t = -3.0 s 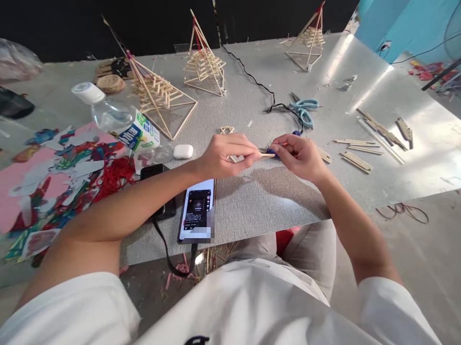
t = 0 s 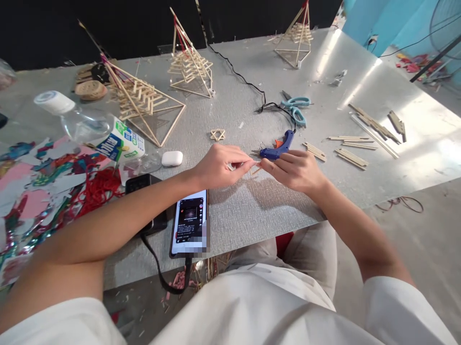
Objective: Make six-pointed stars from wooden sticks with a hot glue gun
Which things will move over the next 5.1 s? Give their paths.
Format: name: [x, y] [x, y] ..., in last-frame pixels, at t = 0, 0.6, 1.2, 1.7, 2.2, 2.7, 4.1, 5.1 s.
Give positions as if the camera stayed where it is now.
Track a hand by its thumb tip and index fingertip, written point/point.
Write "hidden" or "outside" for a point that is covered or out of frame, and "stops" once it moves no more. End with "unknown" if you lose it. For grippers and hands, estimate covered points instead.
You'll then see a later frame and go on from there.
wooden stick triangle: [256, 166] [256, 162] [256, 163] [257, 164] [258, 160] [258, 166] [256, 166] [255, 154]
left hand: [253, 162]/[248, 174] [254, 160]/[250, 170] [254, 161]/[254, 169] [256, 163]/[255, 170] [251, 160]/[253, 166] [254, 164]/[252, 172] [253, 154]/[252, 165] [249, 153]/[248, 157]
right hand: [266, 164]/[259, 165] [265, 163]/[257, 159] [263, 162]/[255, 160] [263, 163]/[257, 163] [267, 157]/[260, 158] [266, 164]/[261, 166] [261, 162]/[264, 163] [261, 158]/[260, 139]

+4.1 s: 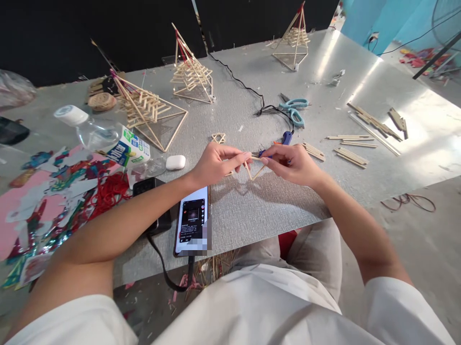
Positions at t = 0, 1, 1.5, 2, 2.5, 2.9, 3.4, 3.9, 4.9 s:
wooden stick triangle: [254, 167] [254, 156] [256, 160] [256, 163] stops
right hand: [259, 163]/[262, 164] [260, 159]/[258, 141] [262, 159]/[256, 158] [263, 160]/[258, 160] [260, 162]/[258, 162] [260, 161]/[258, 162] [275, 146]/[273, 151] [325, 236]/[321, 206] [262, 157]/[266, 162]

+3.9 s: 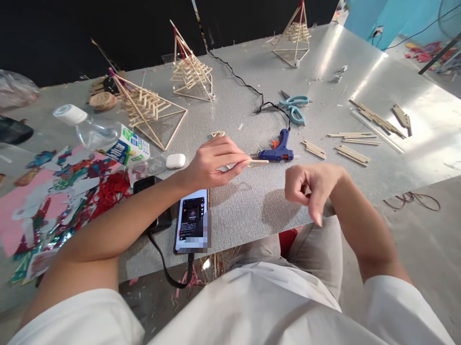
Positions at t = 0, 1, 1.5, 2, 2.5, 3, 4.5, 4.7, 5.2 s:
wooden stick triangle: [256, 162] [254, 163] [254, 160] [255, 153] [253, 148] [255, 154] [254, 185] [258, 192] [258, 198]
wooden stick triangle: [225, 169] [225, 169] [225, 169] [225, 169] [225, 169] [225, 169] [225, 173] [234, 170] [246, 166]
left hand: [247, 162]/[251, 163] [247, 148]/[250, 163] [249, 158]/[248, 159] [256, 164]/[253, 168] [255, 159]/[249, 170] [253, 156]/[249, 166] [219, 172]/[213, 174] [228, 172]/[220, 174] [245, 170]/[236, 177]
right hand: [322, 235]/[319, 204] [260, 156]/[265, 160] [260, 159]/[271, 159] [258, 158]/[263, 161] [257, 157]/[262, 159] [254, 166]/[266, 164] [257, 187]/[256, 172] [258, 186]/[257, 182] [261, 191]/[256, 188]

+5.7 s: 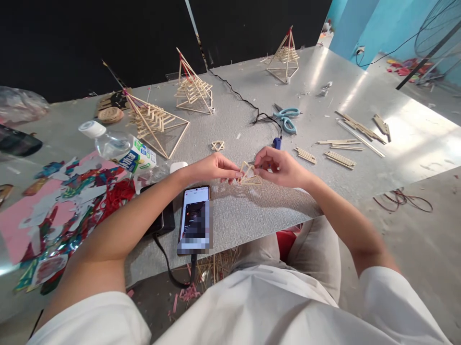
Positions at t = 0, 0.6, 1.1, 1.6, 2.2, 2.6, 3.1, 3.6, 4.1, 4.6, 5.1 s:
wooden stick triangle: [252, 174] [238, 153] [255, 143] [250, 151] [252, 153] [254, 195] [257, 196] [257, 194] [256, 198] stops
wooden stick triangle: [246, 174] [235, 153] [251, 144] [247, 152] [249, 154] [252, 195] [255, 196] [255, 194] [255, 198] stops
left hand: [243, 179]/[241, 182] [237, 160]/[239, 163] [259, 155]/[259, 154] [253, 156]/[246, 163] [250, 144]/[253, 159] [253, 201]/[246, 202] [251, 206]/[248, 202] [248, 205]/[245, 201] [254, 202]/[254, 199] [250, 205]/[252, 203] [252, 205]/[254, 203]
right hand: [254, 174]/[257, 168] [243, 145]/[238, 137] [253, 139]/[255, 137] [251, 150]/[251, 147] [257, 152]/[261, 157] [259, 195]/[258, 197] [261, 203]/[259, 196] [263, 200]/[262, 198] [263, 203]/[263, 200] [262, 205]/[263, 201] [260, 206]/[261, 202]

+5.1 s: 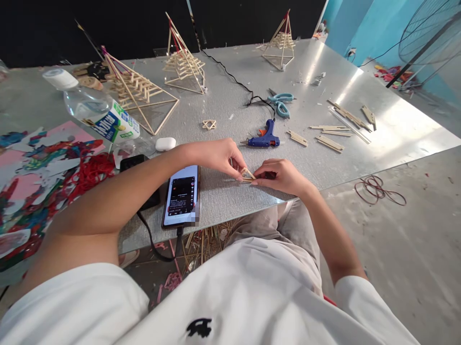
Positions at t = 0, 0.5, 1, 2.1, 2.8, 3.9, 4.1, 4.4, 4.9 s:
wooden stick triangle: [248, 176] [248, 178] [248, 178] [249, 168] [253, 164] [248, 177] [248, 179] [249, 180] [251, 174]
wooden stick triangle: [246, 175] [247, 177] [247, 177] [249, 168] [252, 164] [247, 177] [247, 178] [247, 180] [250, 174]
left hand: [243, 180]/[245, 180] [244, 184]/[250, 179] [243, 182]/[242, 183] [247, 171]/[248, 170] [251, 170]/[248, 167] [245, 184]/[244, 185] [244, 184]/[245, 183] [245, 184]/[246, 181] [248, 181]/[248, 178]
right hand: [251, 183]/[252, 181] [249, 186]/[254, 183] [250, 186]/[255, 183] [257, 173]/[257, 175] [261, 164]/[259, 168] [254, 175]/[249, 166] [255, 180]/[250, 174] stops

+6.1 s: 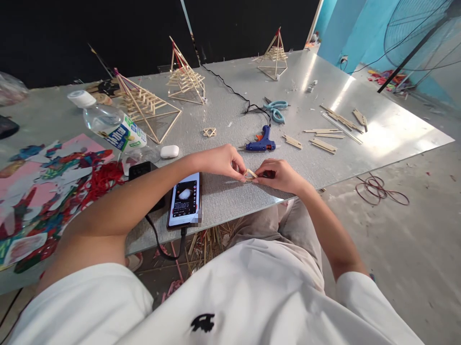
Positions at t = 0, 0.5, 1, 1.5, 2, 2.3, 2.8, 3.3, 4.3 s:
wooden stick triangle: [249, 175] [250, 175] [249, 176] [251, 171] [260, 154] stops
wooden stick triangle: [249, 175] [249, 174] [248, 176] [250, 171] [260, 154] stops
left hand: [246, 182]/[242, 180] [245, 180]/[241, 180] [247, 181]/[242, 180] [248, 177]/[244, 176] [264, 163]/[256, 165] [265, 162]/[258, 161] [264, 162]/[259, 161] [265, 162]/[255, 163] [265, 160]/[259, 158]
right hand: [252, 181]/[253, 180] [255, 184]/[254, 178] [256, 181]/[255, 180] [259, 175]/[258, 173] [272, 147]/[266, 156] [274, 146]/[267, 155] [273, 147]/[265, 154] [272, 148]/[264, 151] [273, 147]/[267, 158]

